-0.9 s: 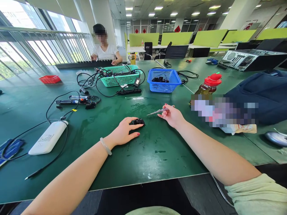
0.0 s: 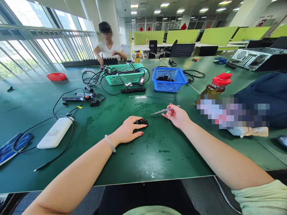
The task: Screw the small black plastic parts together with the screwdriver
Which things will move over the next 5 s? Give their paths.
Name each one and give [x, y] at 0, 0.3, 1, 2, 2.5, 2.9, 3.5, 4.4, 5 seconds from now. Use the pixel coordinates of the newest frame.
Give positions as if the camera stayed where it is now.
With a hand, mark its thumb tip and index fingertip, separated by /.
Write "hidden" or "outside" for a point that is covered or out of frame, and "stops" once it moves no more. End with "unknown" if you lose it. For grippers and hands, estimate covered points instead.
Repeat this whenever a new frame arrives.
small clear-handled screwdriver: [165, 111] [165, 111] [164, 112] [165, 116] [152, 133] [152, 132] [148, 134] stops
left hand: [143, 133]/[147, 126] [143, 133]/[147, 127] [142, 133]/[147, 127] [142, 127]/[139, 122] [141, 125]/[144, 120] stops
right hand: [169, 103]/[170, 107] [168, 103]/[170, 107] [168, 103]/[169, 108] [163, 112]/[165, 117] [150, 136]/[153, 138] [150, 134]/[153, 136] [148, 138]/[148, 139] [151, 137]/[149, 139] [143, 142]/[150, 141]

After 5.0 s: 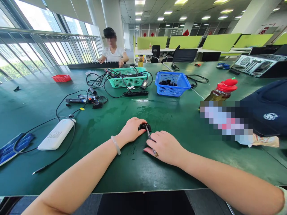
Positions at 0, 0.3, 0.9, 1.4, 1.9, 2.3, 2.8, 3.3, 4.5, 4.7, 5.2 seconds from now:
small clear-handled screwdriver: [151, 140] [151, 140] [156, 137] [152, 141] [153, 139] [155, 133] [155, 136] [153, 138] [153, 137] [160, 129] [163, 121]
right hand: [145, 148]/[152, 147] [146, 149]/[152, 148] [151, 139]/[155, 142] [148, 148]/[154, 148] [147, 148]/[153, 145] [153, 137]/[154, 135] [154, 138]/[154, 139] [152, 141]/[154, 145] [153, 139]/[152, 142] [157, 129]/[154, 133] [162, 119]/[160, 121]

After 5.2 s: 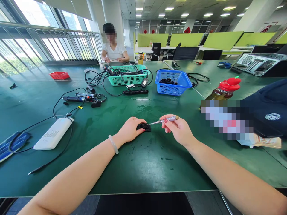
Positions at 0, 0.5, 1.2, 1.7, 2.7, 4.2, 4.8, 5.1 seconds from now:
small clear-handled screwdriver: [164, 121] [162, 121] [159, 125] [160, 124] [156, 130] [150, 137] [153, 134] [147, 141]
right hand: [163, 119]/[160, 121] [163, 122]/[165, 112] [159, 127]/[158, 122] [163, 124]/[160, 119] [159, 134]/[151, 133] [151, 145]/[147, 144] [151, 143]/[151, 140] [144, 157]/[146, 155]

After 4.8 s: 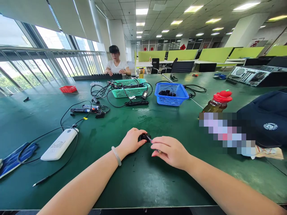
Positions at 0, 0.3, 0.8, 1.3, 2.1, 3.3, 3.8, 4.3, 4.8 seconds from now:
small clear-handled screwdriver: [154, 144] [149, 151] [154, 145] [158, 145] [152, 146] [154, 146] [151, 147] [151, 148] [153, 147]
right hand: [153, 153]/[152, 150] [146, 167]/[148, 165] [152, 154]/[152, 155] [154, 147]/[157, 156] [149, 160]/[156, 161] [153, 152]/[151, 154] [152, 154]/[147, 156] [152, 155]/[147, 157] [154, 152]/[148, 155]

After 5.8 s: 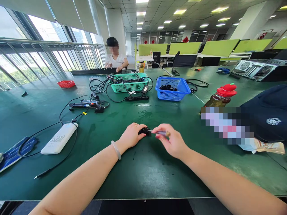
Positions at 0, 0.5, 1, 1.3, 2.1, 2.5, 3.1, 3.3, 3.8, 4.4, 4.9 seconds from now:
small clear-handled screwdriver: [159, 133] [162, 127] [162, 129] [161, 129] [159, 135] [159, 134] [154, 139] [156, 137] [152, 145] [157, 138] [157, 138]
right hand: [157, 133]/[155, 132] [161, 127]/[160, 126] [160, 129]/[160, 128] [157, 130]/[158, 131] [156, 136]/[155, 137] [157, 133]/[157, 135] [152, 143]/[149, 146] [153, 140]/[151, 141] [151, 148]/[148, 152] [154, 140]/[151, 141] [154, 141]/[151, 139]

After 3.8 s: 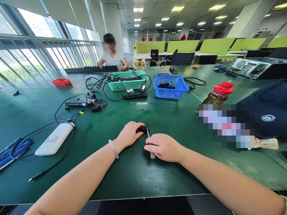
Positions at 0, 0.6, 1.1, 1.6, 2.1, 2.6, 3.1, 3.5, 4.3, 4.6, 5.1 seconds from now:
small clear-handled screwdriver: [150, 143] [156, 137] [155, 136] [157, 135] [157, 136] [157, 135] [156, 134] [149, 140] [151, 139] [158, 135] [159, 130]
small black plastic piece: hidden hidden hidden hidden hidden hidden hidden hidden [138, 129] [135, 123] [131, 127]
left hand: [142, 132]/[145, 126] [143, 133]/[145, 126] [143, 133]/[145, 126] [143, 133]/[145, 127] [142, 133]/[145, 127] [142, 133]/[145, 126] [142, 133]/[145, 126] [142, 133]/[145, 126] [143, 132]/[145, 123] [137, 125]/[138, 121] [132, 128]/[135, 120]
right hand: [150, 147]/[146, 151] [152, 138]/[150, 140] [152, 140]/[149, 138] [154, 136]/[153, 136] [155, 137]/[152, 137] [154, 137]/[152, 137] [153, 136]/[150, 136] [149, 147]/[143, 147] [151, 146]/[145, 146] [156, 139]/[151, 138] [157, 130]/[155, 131]

